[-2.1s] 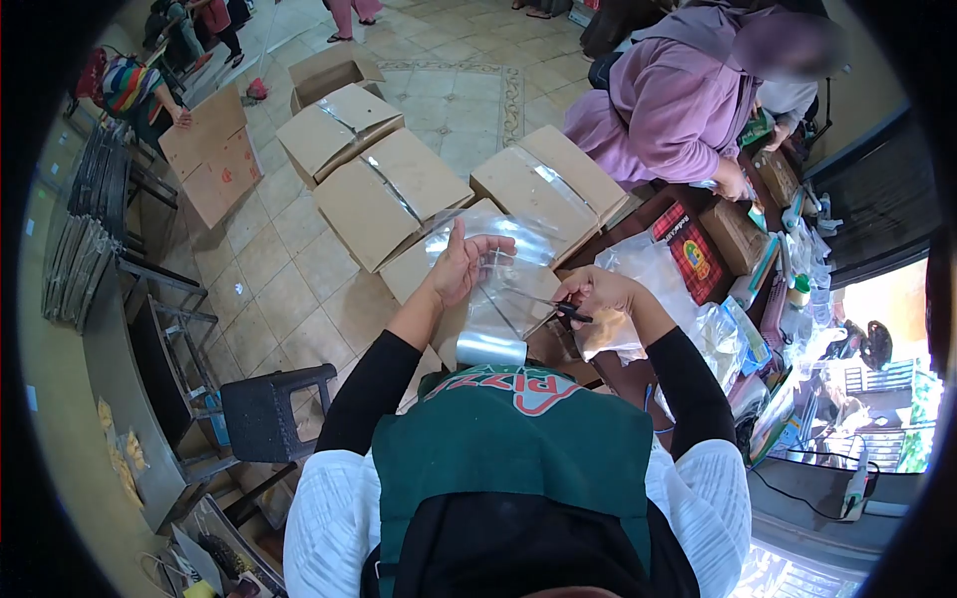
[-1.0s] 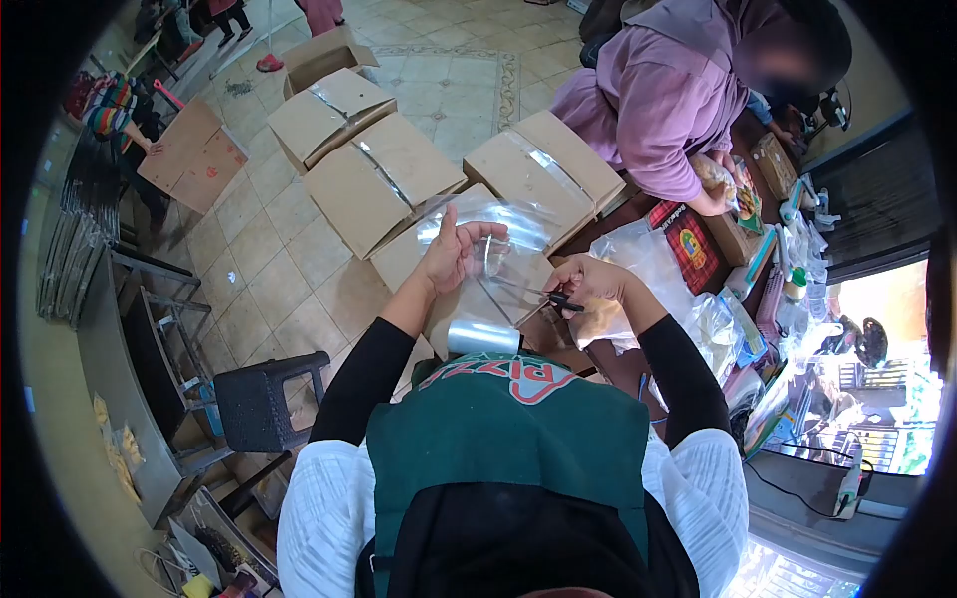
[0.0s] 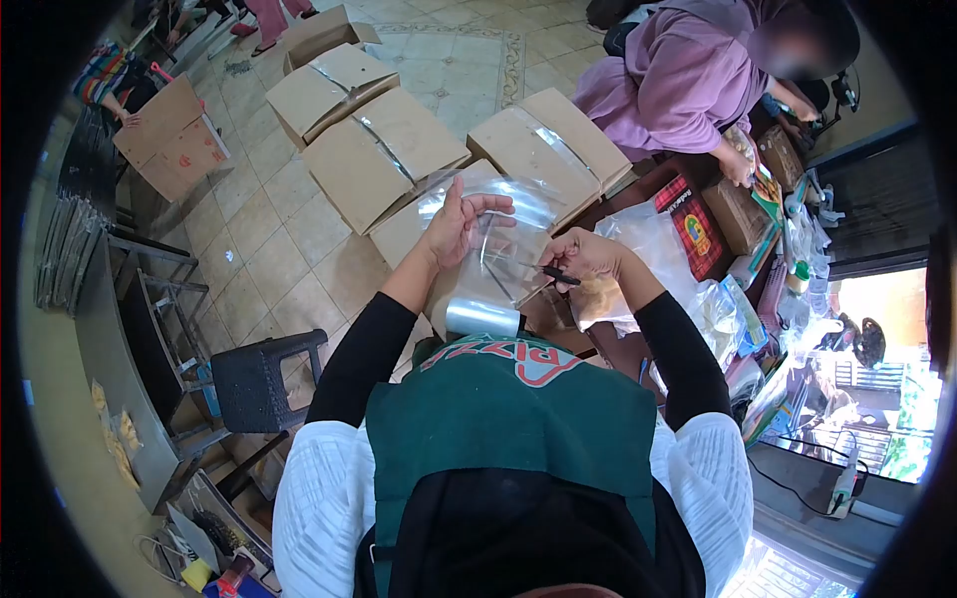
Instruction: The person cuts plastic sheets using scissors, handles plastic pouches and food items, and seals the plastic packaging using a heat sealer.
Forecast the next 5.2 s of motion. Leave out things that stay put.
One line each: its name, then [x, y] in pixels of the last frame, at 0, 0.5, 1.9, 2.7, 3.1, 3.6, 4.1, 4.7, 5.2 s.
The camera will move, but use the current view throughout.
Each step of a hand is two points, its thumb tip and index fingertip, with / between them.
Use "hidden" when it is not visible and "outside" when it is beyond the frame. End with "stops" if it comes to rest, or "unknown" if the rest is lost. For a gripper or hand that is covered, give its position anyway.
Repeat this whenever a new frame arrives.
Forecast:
black-handled scissors: [544, 271] [541, 268] [530, 264] [523, 262] [523, 263] [515, 261] [562, 307] [526, 306] [607, 344]
roll of clear plastic film: [483, 318] [483, 318] [483, 318] [483, 318] [483, 318] [483, 318] [483, 318] [483, 318] [579, 362]
small cut clear plastic pieces: [492, 232] [491, 229] [494, 223] [491, 220] [495, 220] [508, 221] [407, 295] [446, 304] [505, 335]
left hand: [456, 174]/[510, 203] [500, 226]/[509, 204] [487, 187]/[514, 202] [500, 230]/[522, 208] [502, 228]/[526, 206] [512, 232]/[536, 209] [410, 282]/[408, 236] [463, 304]/[458, 297] [532, 322]/[524, 315]
right hand: [562, 282]/[542, 271] [558, 281]/[541, 269] [546, 281]/[528, 266] [537, 280]/[520, 264] [539, 282]/[519, 264] [529, 277]/[515, 265] [563, 328]/[555, 295] [504, 338]/[524, 306] [592, 387]/[623, 337]

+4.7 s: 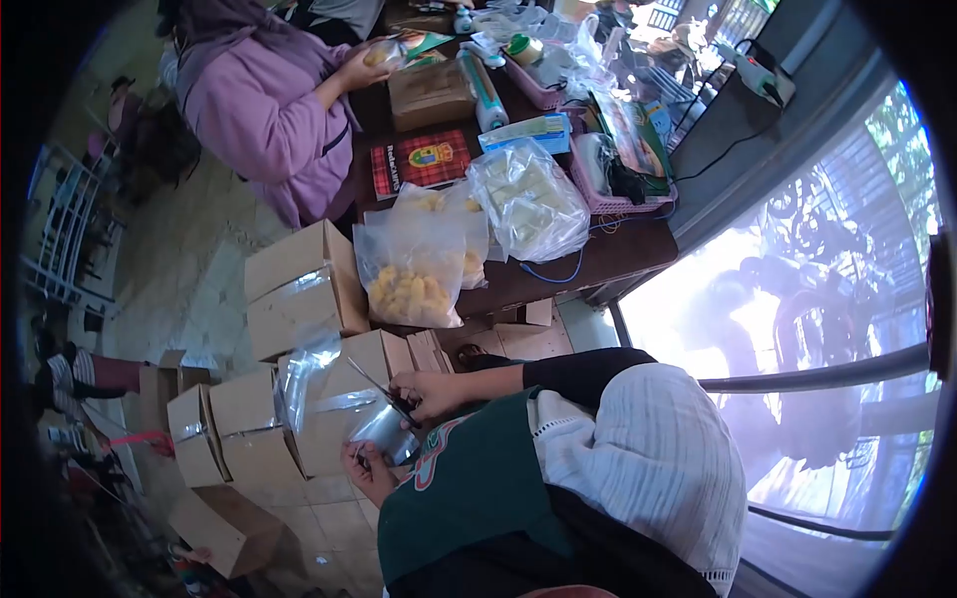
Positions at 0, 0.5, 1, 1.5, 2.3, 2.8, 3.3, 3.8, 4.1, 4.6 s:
black-handled scissors: [389, 395] [444, 351] [620, 158] [600, 121] [581, 88] [582, 163] [606, 143] [609, 140] [598, 160] [532, 443]
roll of clear plastic film: [383, 431] [424, 398] [554, 207] [594, 94] [584, 101] [588, 104] [588, 104] [588, 104] hidden hidden
small cut clear plastic pieces: [363, 457] [393, 435] [517, 251] [538, 233] [543, 230] [572, 215] [582, 233] [589, 222] [516, 249] [483, 474]
left hand: [367, 445]/[364, 443] [390, 409]/[387, 408] [495, 226]/[501, 225] [516, 226]/[522, 224] [526, 228]/[531, 226] [557, 199]/[555, 198] [566, 213]/[564, 219] [579, 210]/[576, 217] [505, 249]/[500, 242] [495, 488]/[472, 507]
right hand: [405, 427]/[392, 393] [460, 388]/[411, 354] [589, 209]/[568, 180] [600, 105]/[600, 81] [586, 120]/[580, 103] [570, 221]/[549, 207] [591, 217]/[581, 217] [568, 170]/[557, 178] [579, 127]/[579, 127] [472, 373]/[466, 375]

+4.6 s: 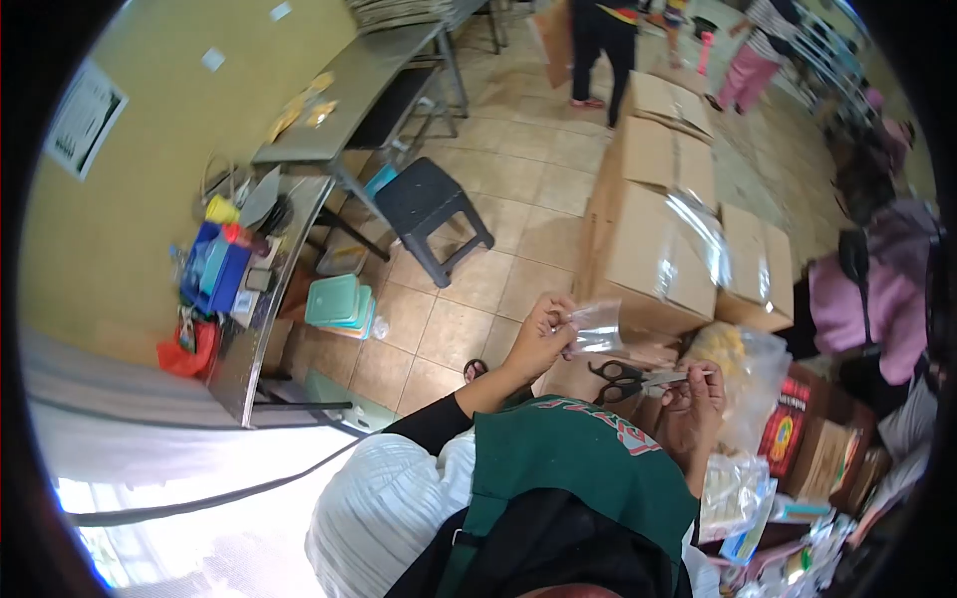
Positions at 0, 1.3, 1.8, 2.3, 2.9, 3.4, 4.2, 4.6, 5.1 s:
black-handled scissors: [631, 381] [347, 112] [346, 108] stops
small cut clear plastic pieces: [594, 326] [292, 213] [275, 175] [273, 204] [272, 208] [271, 208] [271, 205] [270, 206] hidden
clear bag of yellow food: [320, 112] [320, 112] [320, 112] [302, 126] [261, 195] stops
clear bag of yellow food: [283, 124] [283, 124] [283, 124] [283, 124] [283, 124] [268, 132] [247, 214] stops
clear bag of yellow food: [298, 106] [298, 106] [298, 106] [298, 106] [298, 106] [298, 106] [298, 106] [301, 117] [241, 147]
clear bag of yellow food: hidden [295, 102] [295, 102] [295, 102] [295, 102] [295, 102] [295, 102] [299, 103] [244, 164]
left hand: [577, 327]/[568, 297] [283, 217]/[284, 216] [274, 172]/[275, 176] [268, 198]/[258, 217] [267, 205]/[256, 224] [266, 206]/[257, 226] [267, 201]/[260, 221] stops
right hand: [701, 371]/[696, 366] [351, 111]/[348, 111] [318, 110]/[328, 97] [298, 125]/[305, 119] [264, 148]/[272, 135] [276, 112]/[279, 112] [261, 144]/[260, 132] [313, 105]/[312, 105] [235, 129]/[234, 132]

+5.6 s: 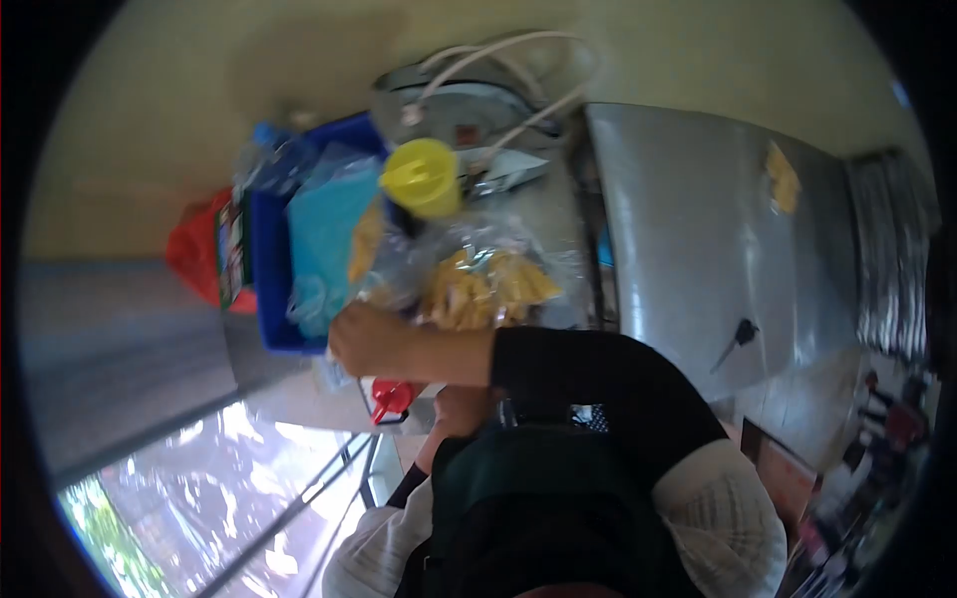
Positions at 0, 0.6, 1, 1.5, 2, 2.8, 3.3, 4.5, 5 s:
clear bag of yellow food: [381, 292] [362, 313] [362, 313] hidden hidden hidden hidden hidden hidden
clear bag of yellow food: [782, 178] [782, 178] [765, 179] [282, 317] hidden hidden hidden hidden hidden
left hand: [498, 387]/[482, 371] [517, 378]/[489, 386] [526, 398]/[503, 391] [529, 403]/[518, 395] [590, 489]/[585, 481] outside outside outside outside
right hand: [357, 352]/[352, 343] [752, 210]/[781, 197] [787, 186]/[788, 181] [354, 380]/[341, 344] [603, 516]/[606, 507] outside outside outside outside

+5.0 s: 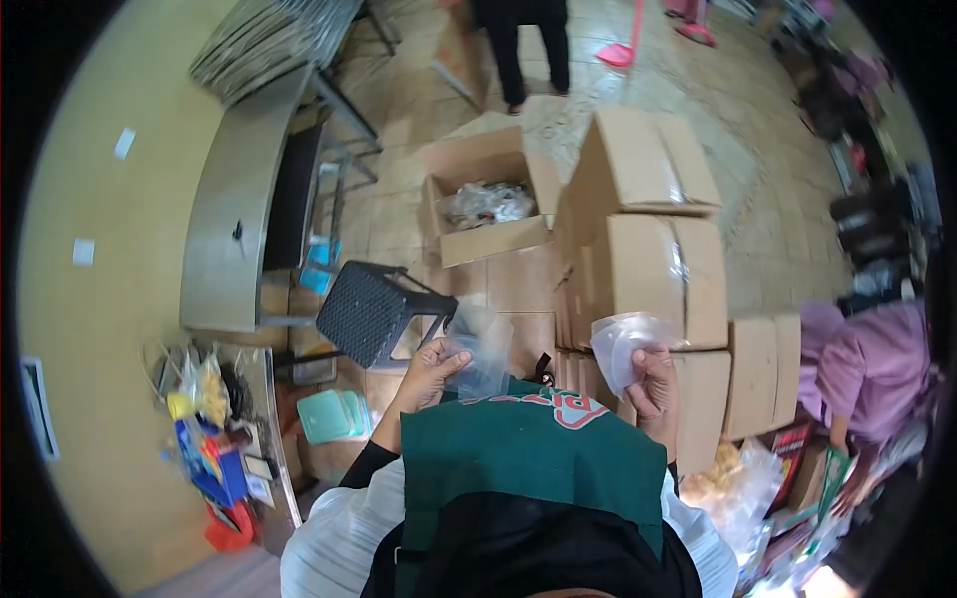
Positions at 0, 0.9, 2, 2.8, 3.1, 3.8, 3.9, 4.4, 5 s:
small cut clear plastic pieces: [478, 353] [334, 215] [514, 21] [692, 47] [763, 75] [874, 187] [883, 204] [900, 275] [897, 357]
long clear plastic sheet: [628, 345] [539, 96] [653, 47] [712, 62] [771, 88] [869, 185] [877, 202] [898, 271] [892, 352]
left hand: [467, 356]/[462, 351] [322, 210]/[332, 208] [512, 18]/[514, 7] [690, 41]/[701, 47] [758, 66]/[769, 75] [872, 178]/[877, 192] [883, 196]/[885, 210] [902, 273]/[899, 282] [900, 358]/[897, 364]
right hand: [639, 353]/[638, 329] [540, 98]/[554, 89] [654, 55]/[661, 57] [714, 57]/[719, 62] [779, 91]/[781, 95] [871, 194]/[872, 204] [877, 212]/[879, 221] [901, 285]/[902, 290] [898, 350]/[898, 355]

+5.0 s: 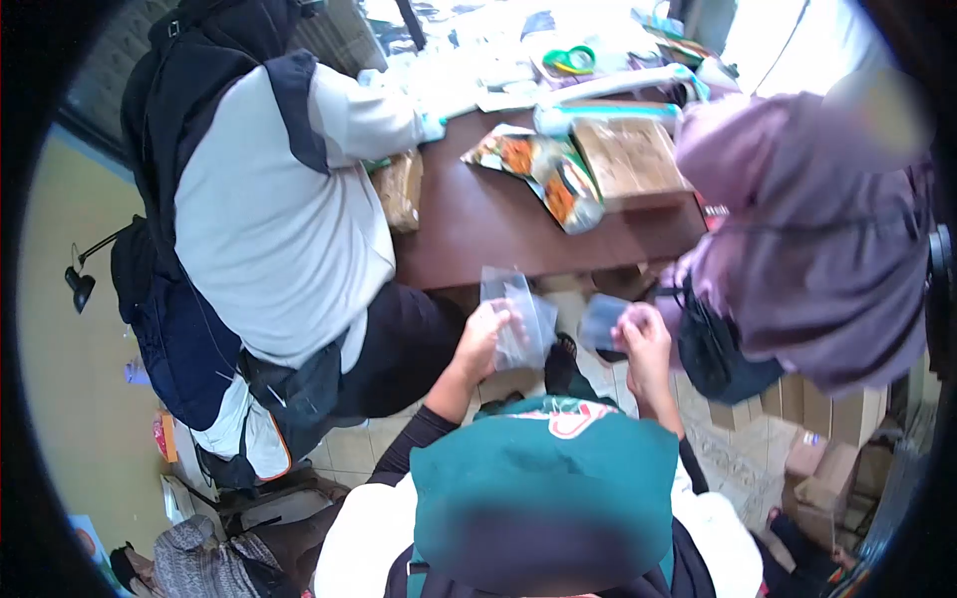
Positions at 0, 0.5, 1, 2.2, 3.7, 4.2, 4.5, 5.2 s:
small cut clear plastic pieces: [514, 318] [465, 288] [498, 266] [498, 255] [496, 222] stops
long clear plastic sheet: [604, 323] [585, 264] hidden hidden [575, 252] [567, 228] [586, 211] [667, 210]
left hand: [508, 314]/[512, 302] [463, 302]/[471, 301] [489, 270]/[495, 276] [490, 255]/[493, 262] [474, 209]/[454, 201] [549, 235]/[551, 232] [568, 200]/[567, 208] [662, 184]/[653, 191]
right hand: [627, 322]/[629, 310] [593, 263]/[591, 272] [581, 259]/[586, 267] [582, 254]/[582, 264] [571, 246]/[564, 247] [579, 222]/[576, 212] [611, 209]/[610, 203] [680, 218]/[684, 218]

